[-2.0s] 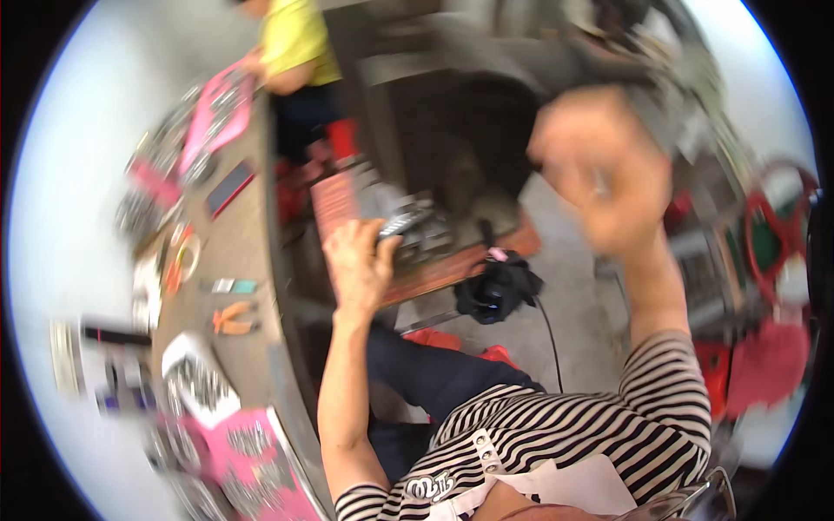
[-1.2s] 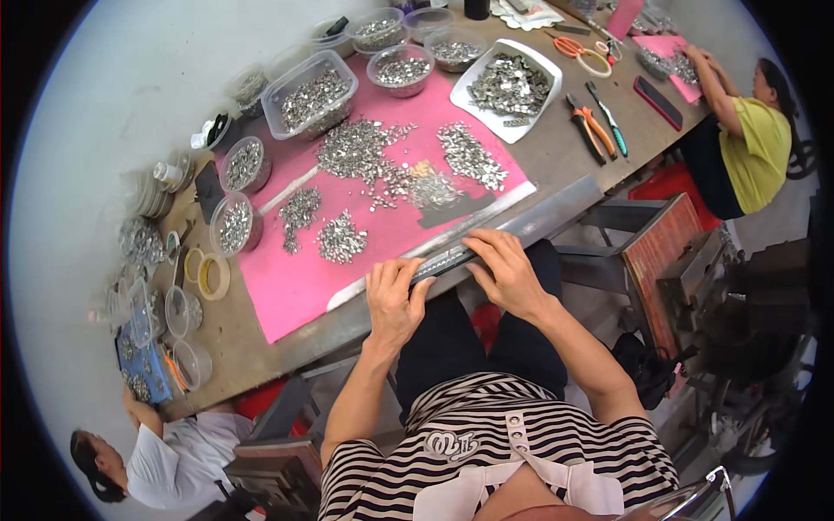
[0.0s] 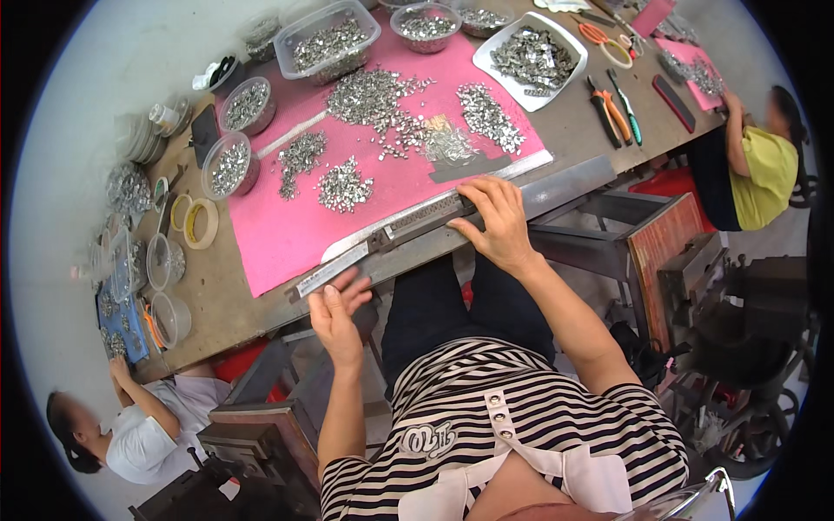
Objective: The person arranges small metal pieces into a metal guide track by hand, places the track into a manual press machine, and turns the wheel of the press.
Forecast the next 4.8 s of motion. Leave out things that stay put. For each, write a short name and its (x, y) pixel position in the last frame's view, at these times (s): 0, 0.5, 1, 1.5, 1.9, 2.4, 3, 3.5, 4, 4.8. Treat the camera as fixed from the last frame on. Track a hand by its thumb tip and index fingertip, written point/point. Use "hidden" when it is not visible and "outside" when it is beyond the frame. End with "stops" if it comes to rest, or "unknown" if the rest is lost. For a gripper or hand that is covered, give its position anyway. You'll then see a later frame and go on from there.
dark metal guide track: (427, 218) (431, 215) (436, 214) (439, 212) (439, 212) (439, 212) (439, 212) (439, 212) (450, 210) (440, 211)
flat silver metal cover strip: (332, 268) (331, 249) stops
short metal watch band segment: (425, 215) (437, 208) (538, 93) stops
left hand: (325, 285)/(334, 267) (419, 233)/(397, 204) (416, 239)/(395, 214) (439, 165)/(439, 153) (459, 131)/(454, 126) (460, 131)/(458, 129) (415, 188)/(416, 183) (426, 201)/(427, 193) (441, 209)/(440, 198) (464, 133)/(461, 129)
right hand: (453, 223)/(462, 187) (466, 200)/(463, 191) (527, 116)/(528, 106) (512, 155)/(518, 150) (512, 156)/(519, 153) (520, 159)/(521, 154) (501, 171)/(504, 166) (462, 208)/(459, 200) (479, 196)/(477, 188) (487, 144)/(486, 139)

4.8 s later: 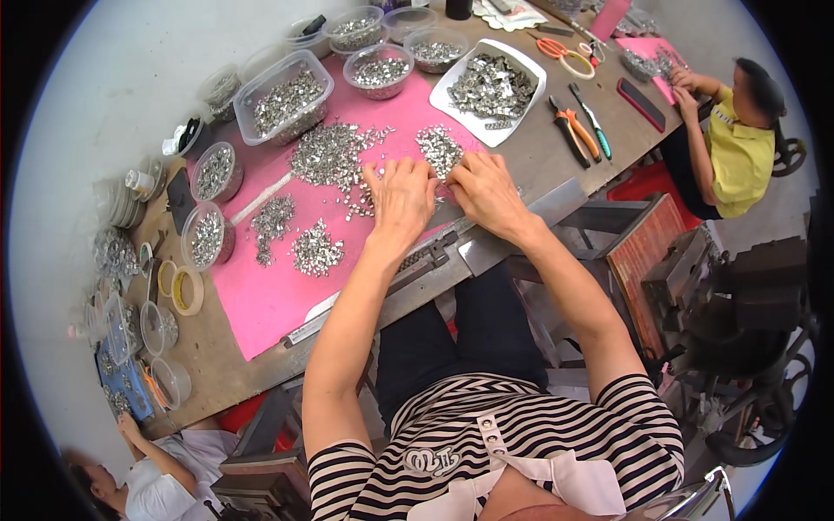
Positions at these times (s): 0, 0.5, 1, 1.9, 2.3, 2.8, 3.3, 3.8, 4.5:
dark metal guide track: (417, 262) (417, 262) (417, 262) (417, 262) (417, 262) (416, 261) (390, 276) (361, 296) (361, 296)
left hand: (431, 178)/(428, 173) (432, 175)/(425, 175) (388, 241)/(384, 241) (407, 264)/(405, 257) (398, 258)/(398, 247) (410, 268)/(389, 251) (379, 300)/(350, 278) (401, 275)/(350, 242) (337, 298)/(325, 271)
right hand: (455, 186)/(453, 181) (452, 186)/(453, 181) (451, 184)/(454, 181) (443, 205)/(446, 199) (425, 258)/(422, 253) (459, 226)/(456, 217) (429, 263)/(427, 234) (366, 238)/(347, 226) (400, 247)/(372, 243)

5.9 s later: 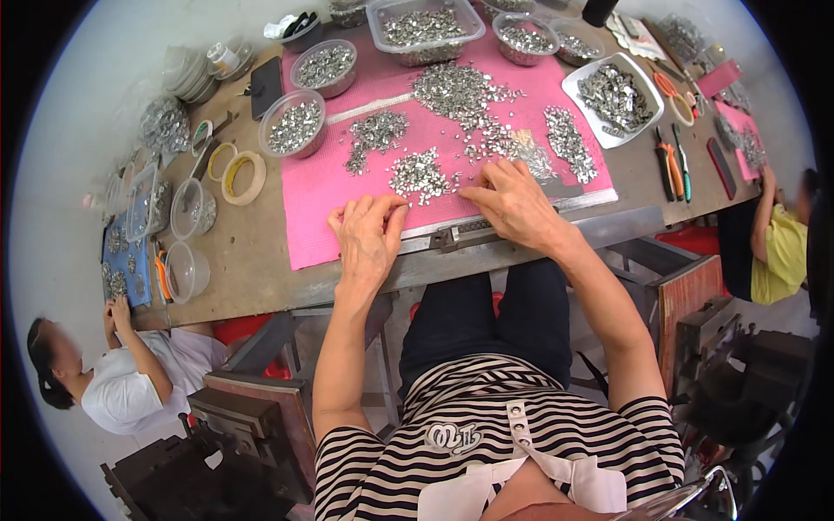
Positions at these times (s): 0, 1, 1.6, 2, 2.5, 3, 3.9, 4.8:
left hand: (401, 211)/(400, 204) (403, 213)/(396, 212) (453, 226)/(452, 222) (406, 211)/(404, 207) (447, 228)/(445, 221) (455, 237)/(457, 226) (464, 233)/(461, 224) (462, 233)/(462, 224)
right hand: (479, 199)/(465, 188) (469, 194)/(468, 189) (480, 229)/(484, 223) (473, 220)/(472, 214) (465, 188)/(465, 184) (465, 190)/(466, 185) (483, 229)/(483, 223) (469, 183)/(472, 180)

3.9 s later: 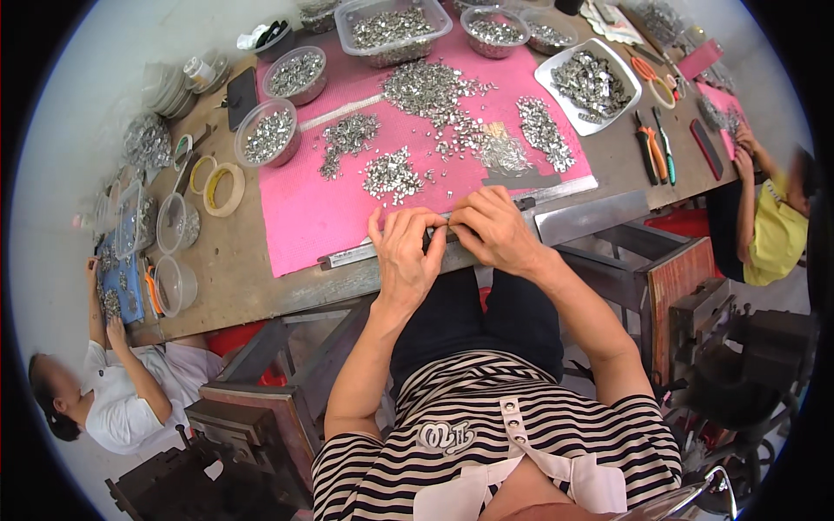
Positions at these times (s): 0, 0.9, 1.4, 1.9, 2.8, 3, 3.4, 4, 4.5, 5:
dark metal guide track: (451, 227) (451, 227) (451, 227) (451, 227) (451, 227) (466, 219) (477, 218) (450, 226) stops
left hand: (441, 230)/(437, 221) (439, 231)/(438, 221) (438, 230)/(439, 220) (446, 226)/(439, 218) (451, 218)/(453, 209) (432, 225)/(432, 215) (445, 224)/(437, 215) (384, 205)/(378, 198) (382, 204)/(377, 200) (395, 204)/(393, 199)
right hand: (459, 224)/(458, 218) (444, 179)/(446, 177) (465, 225)/(466, 219) (612, 133)/(613, 121) unknown

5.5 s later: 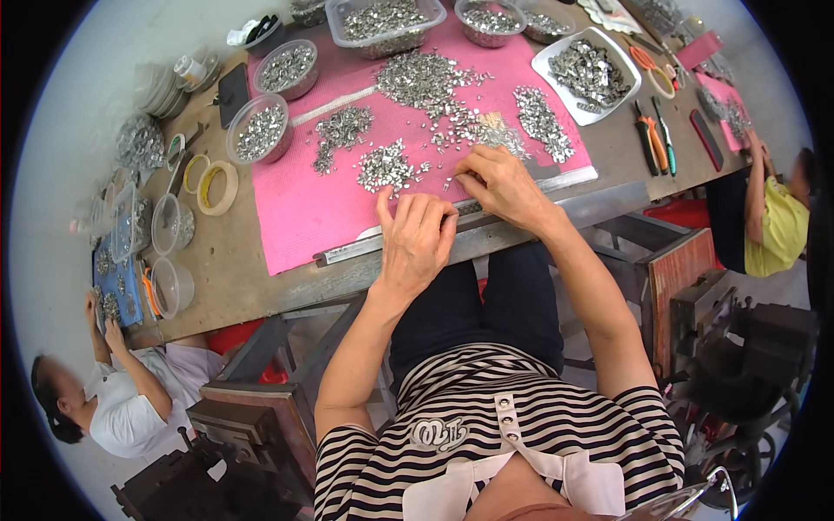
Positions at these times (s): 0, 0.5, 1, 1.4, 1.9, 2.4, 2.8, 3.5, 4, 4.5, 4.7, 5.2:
dark metal guide track: (469, 215) (469, 215) (469, 215) (469, 215) (469, 215) (469, 215) (469, 215) (469, 215) (465, 215) (494, 207) (497, 205) (474, 212)
left hand: (450, 218)/(449, 212) (379, 206)/(375, 200) (389, 199)/(379, 196) (385, 204)/(378, 199) (385, 202)/(377, 199) (381, 206)/(375, 204) (379, 200)/(375, 197) (457, 217)/(453, 210) (393, 199)/(392, 194) (463, 211)/(461, 206) (471, 212)/(470, 205) (423, 229)/(405, 210)
right hand: (462, 180)/(461, 174) (456, 181)/(456, 176) (474, 212)/(476, 206) (467, 204)/(465, 198) (427, 171)/(426, 166) (427, 185)/(426, 180) (415, 191)/(416, 186) (481, 216)/(480, 208) (500, 195)/(502, 189) (503, 189)/(506, 183) (502, 189)/(507, 183) (508, 212)/(513, 192)

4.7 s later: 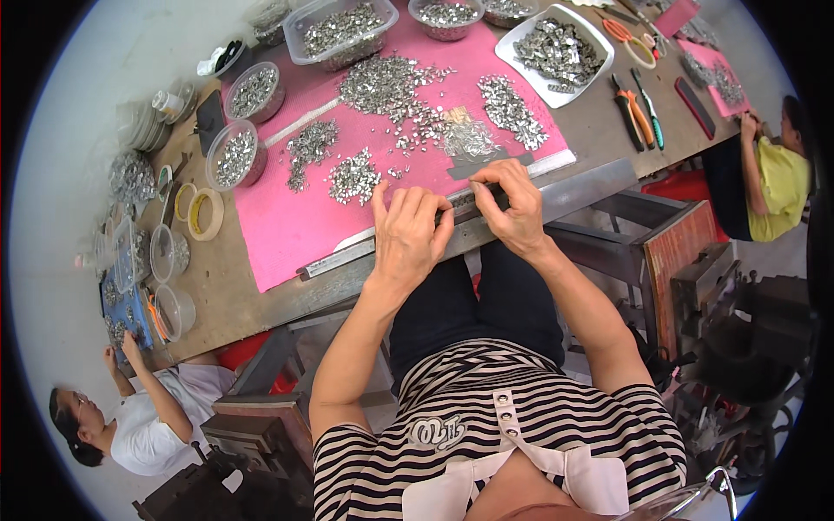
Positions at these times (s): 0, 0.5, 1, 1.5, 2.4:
dark metal guide track: (461, 204) (442, 213) (438, 230) (435, 215) (449, 212)
left hand: (445, 212)/(442, 205) (399, 234)/(377, 218) (399, 254)/(379, 250) (402, 234)/(384, 203) (433, 225)/(424, 186)
right hand: (474, 185)/(477, 179) (483, 207)/(486, 186) (487, 224)/(490, 204) (489, 203)/(478, 175) (434, 173)/(410, 152)

